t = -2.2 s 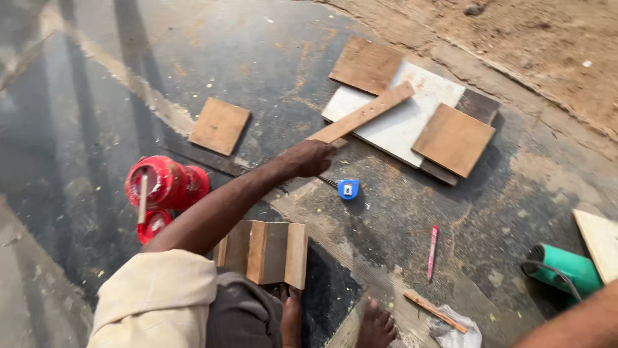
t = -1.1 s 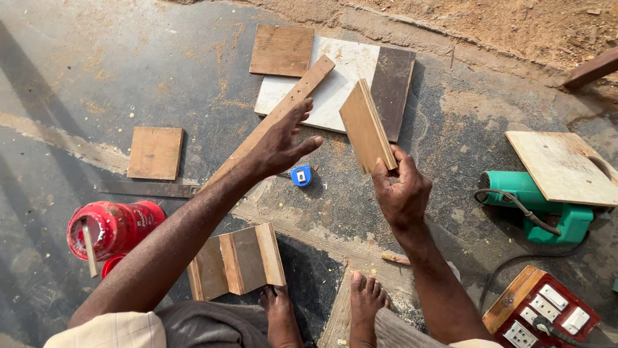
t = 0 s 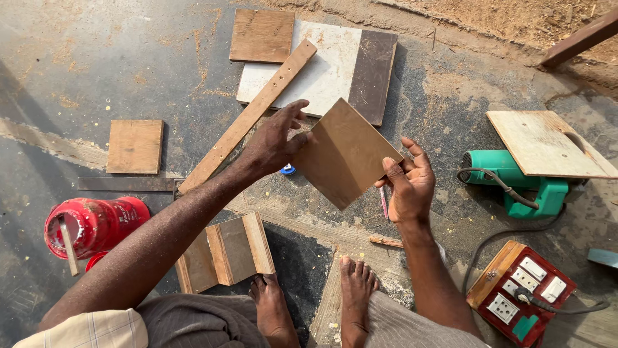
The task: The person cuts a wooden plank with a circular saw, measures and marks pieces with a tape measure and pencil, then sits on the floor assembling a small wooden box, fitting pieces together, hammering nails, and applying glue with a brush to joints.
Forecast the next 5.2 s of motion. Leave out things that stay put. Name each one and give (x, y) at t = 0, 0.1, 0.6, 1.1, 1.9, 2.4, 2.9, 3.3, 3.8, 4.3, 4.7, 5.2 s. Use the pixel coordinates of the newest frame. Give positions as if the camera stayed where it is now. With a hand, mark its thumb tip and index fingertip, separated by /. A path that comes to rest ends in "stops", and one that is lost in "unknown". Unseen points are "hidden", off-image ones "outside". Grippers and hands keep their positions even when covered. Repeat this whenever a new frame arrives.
square plywood piece: (346, 153) (359, 132) (374, 94) stops
blue tape measure: (287, 169) (287, 169) (291, 171) (357, 173) (329, 115) (331, 115) (333, 116) (333, 115) (334, 115) (335, 116) (335, 116) (350, 75)
red and pink pen: (383, 202) (383, 202) (383, 202) (385, 174) (412, 117) (427, 119) (391, 126) (392, 122) (391, 123) (392, 123) (393, 124) (422, 137)
left hand: (311, 136)/(307, 108) (301, 138)/(298, 119) (297, 178)/(298, 166) (360, 183)/(369, 135) (335, 120)/(340, 117) (334, 120)/(336, 119) (339, 119)/(337, 118) (340, 118)/(339, 118) (341, 117)/(340, 117) (342, 115)/(341, 117) (341, 116)/(340, 117) (353, 69)/(355, 74)
right hand: (389, 161)/(402, 140) (392, 149)/(404, 136) (390, 142)/(397, 137) (374, 188)/(372, 183) (399, 126)/(403, 123) (452, 119)/(417, 126) (373, 131)/(374, 127) (373, 126)/(375, 124) (373, 123)/(375, 123) (374, 123)/(375, 124) (376, 123)/(377, 123) (406, 135)/(406, 131)

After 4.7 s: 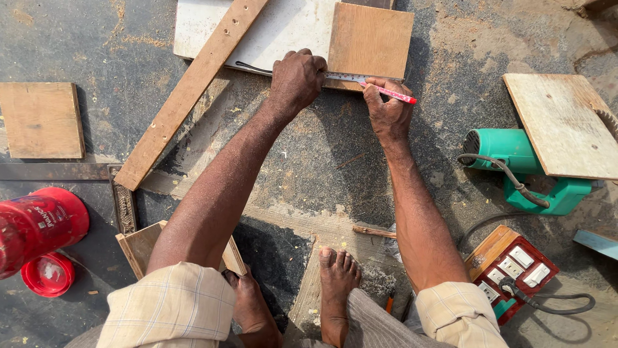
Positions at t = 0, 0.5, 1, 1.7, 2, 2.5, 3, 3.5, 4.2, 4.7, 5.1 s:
square plywood piece: (371, 46) (371, 46) (371, 46) (371, 46) (371, 46) (371, 46) (368, 52) (388, 50) (398, 52) stops
long wooden strip: (195, 82) (195, 82) (195, 82) (195, 82) (195, 82) (195, 82) (207, 67) (333, 70) (363, 69) stops
blue tape measure: (316, 75) (337, 18) (326, 12) (327, 12) (326, 11) (324, 67) (253, 188) (253, 188) hidden hidden hidden
red and pink pen: (389, 93) (424, 112) (406, 33) (402, 27) (401, 25) (395, 135) (367, 182) stops
left hand: (324, 70)/(322, 70) (340, 5)/(343, 11) (333, 8)/(337, 8) (337, 6)/(338, 8) (340, 5)/(338, 6) (343, 78)/(336, 62) (211, 91)/(195, 42) (361, 24)/outside (371, 19)/outside (371, 21)/outside (371, 19)/outside
right hand: (367, 84)/(368, 82) (402, 101)/(403, 94) (380, 26)/(380, 21) (374, 23)/(376, 21) (375, 24)/(376, 23) (376, 142)/(382, 164) (389, 74)/(414, 60) (401, 73)/(421, 57) (342, 119)/(355, 106) stops

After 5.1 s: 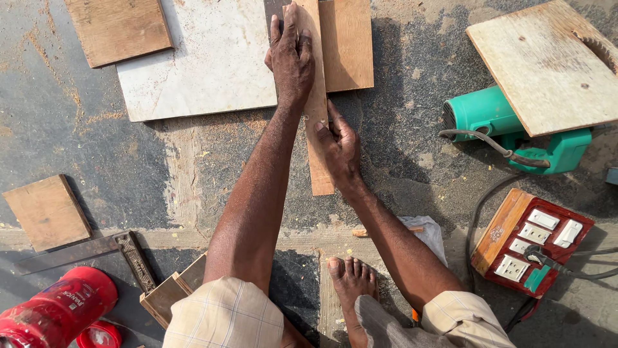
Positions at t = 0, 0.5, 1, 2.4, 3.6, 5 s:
long wooden strip: (316, 77) (316, 77) (317, 78) (319, 78) (314, 51) (315, 51)
green circular saw with plywood base: (531, 104) (531, 104) (531, 104) (531, 104) (531, 104) (397, 124)
left hand: (310, 16)/outside (310, 19)/outside (311, 20)/outside (310, 34)/(304, 7) (307, 61)/(307, 36) (314, 69)/(313, 39)
right hand: (319, 122)/(328, 99) (318, 113)/(327, 93) (319, 114)/(325, 91) (322, 120)/(329, 99) (549, 205)/(509, 196) (391, 184)/(425, 147)

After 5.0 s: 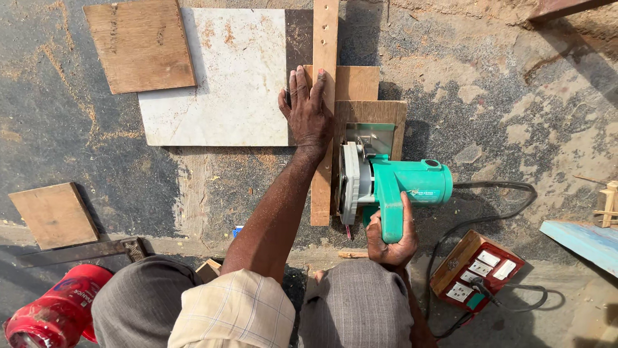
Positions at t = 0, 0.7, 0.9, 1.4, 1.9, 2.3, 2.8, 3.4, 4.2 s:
square plywood piece: (353, 84) (353, 84) (353, 84) (353, 84) (353, 84) (353, 84) (353, 84) (353, 84) (318, 144)
long wooden strip: (325, 104) (327, 97) (328, 101) (329, 99) (326, 93) (249, 113) (243, 135) stops
blue tape measure: (238, 232) (238, 232) (238, 232) (238, 232) (238, 232) (238, 232) (238, 232) (238, 232) (242, 207)
green circular saw with plywood base: (386, 179) (393, 143) (398, 117) (409, 35) (483, 151) (511, 145) (501, 178) stops
narrow plywood offcut: hidden hidden hidden (362, 117) (362, 117) (362, 117) (362, 117) (393, 114) (394, 140)
left hand: (317, 98)/(320, 71) (333, 105)/(325, 74) (330, 106)/(326, 74) (323, 100)/(327, 70) (343, 87)/(326, 58) (264, 85)/(240, 60) (198, 173)/(193, 155) (177, 309)/(173, 301) (256, 194)/(256, 191)
right hand: (374, 220)/(406, 193) (383, 177)/(412, 149) (388, 145)/(417, 114) (408, 57)/(445, 18) (531, 174)/(523, 161) (533, 164)/(523, 160) (377, 111)/(396, 94) (384, 98)/(408, 71) (335, 164)/(346, 147)

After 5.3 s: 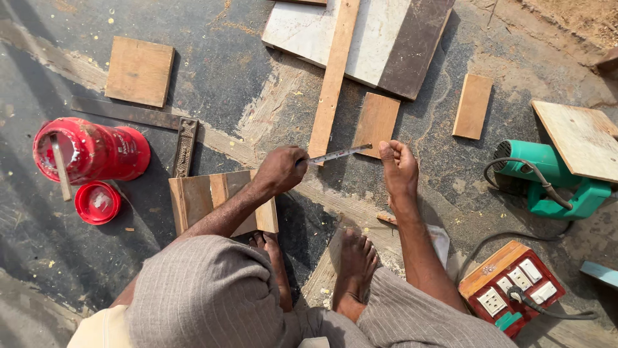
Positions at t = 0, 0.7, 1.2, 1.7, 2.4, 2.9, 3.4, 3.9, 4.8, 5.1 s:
square plywood piece: (377, 125) (374, 130) (352, 129) (353, 129) (357, 176) (360, 168) (356, 209) stops
blue tape measure: (298, 162) (301, 155) (308, 162) (310, 159) (302, 153) (304, 148) (286, 170) (231, 226) (166, 293) hidden
rectangular brown plywood piece: hidden hidden hidden hidden hidden hidden hidden outside (238, 95) (297, 171)
left hand: (305, 159)/(306, 162) (308, 156)/(306, 156) (314, 162)/(313, 165) (315, 159)/(313, 161) (304, 152)/(303, 154) (307, 147)/(303, 150) (303, 171)/(299, 166) (204, 276)/(204, 281) (136, 306)/(117, 303) (129, 300)/(114, 293)
right hand: (382, 147)/(389, 144) (357, 161)/(406, 140) (340, 171)/(394, 145) (342, 172)/(397, 145) (344, 216)/(385, 188) (349, 209)/(390, 183) (361, 246)/(383, 220) (380, 135)/(408, 106) (248, 152)/(249, 116) (339, 166)/(351, 136)

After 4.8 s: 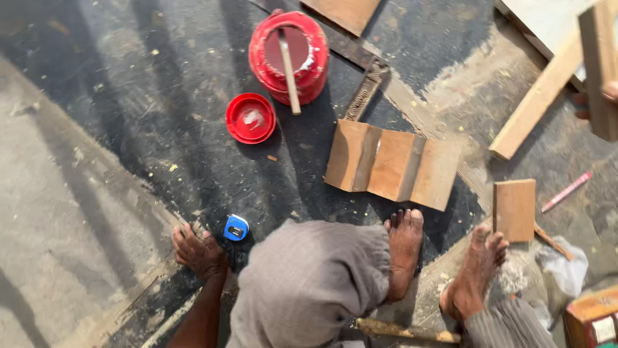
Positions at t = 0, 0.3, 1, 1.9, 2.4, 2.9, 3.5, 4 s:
rectangular brown plywood piece: (601, 70) outside (617, 307) (421, 177) (417, 180) stops
left hand: (205, 232)/(186, 224) (204, 226)/(190, 214) (206, 119)/(215, 103) (416, 153)/(424, 140) (430, 160)/(428, 144) (433, 160)/(428, 148) (436, 159)/(428, 151) (433, 154)/(427, 148)
right hand: (531, 132)/(530, 91) outside (611, 296)/outside (416, 190)/(433, 180) (414, 188)/(430, 179) (400, 199)/(421, 186) (390, 210)/(415, 190) (392, 204)/(410, 191)

